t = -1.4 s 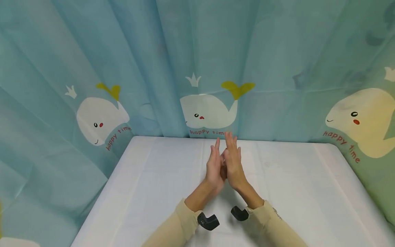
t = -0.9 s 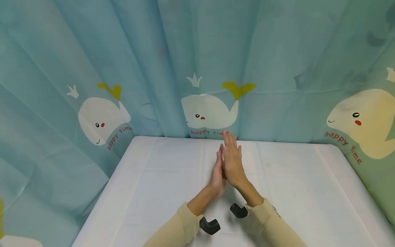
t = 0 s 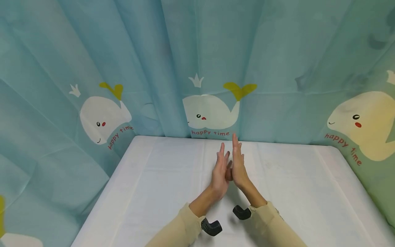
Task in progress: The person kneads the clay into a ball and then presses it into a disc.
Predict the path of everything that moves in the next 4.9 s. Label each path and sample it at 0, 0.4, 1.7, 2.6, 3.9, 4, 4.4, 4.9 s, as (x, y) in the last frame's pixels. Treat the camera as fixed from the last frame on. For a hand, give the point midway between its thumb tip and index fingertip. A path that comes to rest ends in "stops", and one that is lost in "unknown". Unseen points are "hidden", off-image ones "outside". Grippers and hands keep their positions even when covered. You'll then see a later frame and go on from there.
left hand: (221, 146) (226, 148) (228, 145) (225, 141) (226, 143) (224, 141) (230, 148) (227, 145)
right hand: (233, 142) (230, 144) (243, 141) (244, 144) (239, 150) (236, 152) (246, 141) (242, 146)

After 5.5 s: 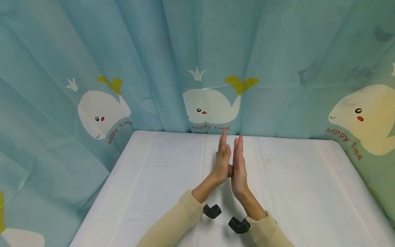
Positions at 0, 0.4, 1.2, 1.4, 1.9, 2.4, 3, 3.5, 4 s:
brown clay ball: (230, 171) (234, 170) (230, 175) (232, 175) (227, 175) (231, 174) (231, 172) (239, 172) (236, 173)
left hand: (227, 138) (228, 140) (228, 140) (231, 142) (226, 141) (226, 138) (226, 137) (235, 141) (232, 141)

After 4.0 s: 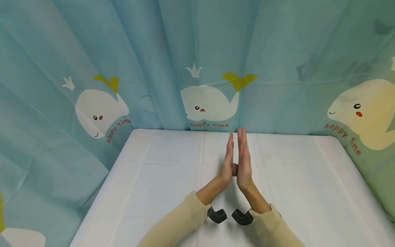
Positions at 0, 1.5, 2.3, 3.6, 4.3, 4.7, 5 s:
left hand: (230, 138) (225, 131) (230, 130) (228, 127) (226, 130) (228, 132) (229, 135)

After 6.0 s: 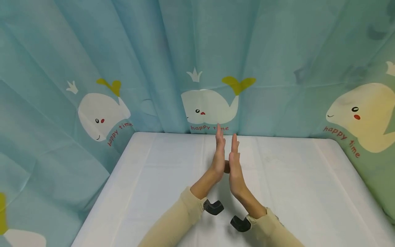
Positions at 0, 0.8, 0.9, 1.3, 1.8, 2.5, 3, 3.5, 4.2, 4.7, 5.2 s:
left hand: (220, 130) (223, 136) (225, 138) (219, 133) (223, 131) (223, 137) (226, 134) stops
right hand: (235, 142) (234, 139) (238, 133) (229, 145) (236, 143) (232, 145) (237, 143) (245, 135) (238, 142) (237, 138) (240, 135)

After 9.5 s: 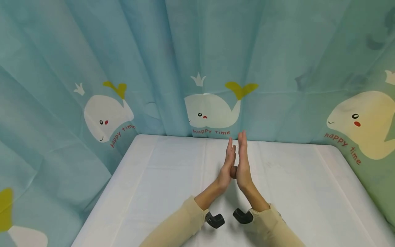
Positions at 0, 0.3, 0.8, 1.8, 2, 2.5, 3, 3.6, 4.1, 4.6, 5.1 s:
left hand: (230, 143) (227, 139) (231, 144) (224, 138) (227, 144) (224, 135) (232, 143) (231, 144) (225, 134) (228, 141) (231, 146)
right hand: (244, 140) (241, 145) (245, 139) (234, 149) (237, 143) (235, 149) (245, 138) (246, 139) (239, 149) (241, 144) (243, 142)

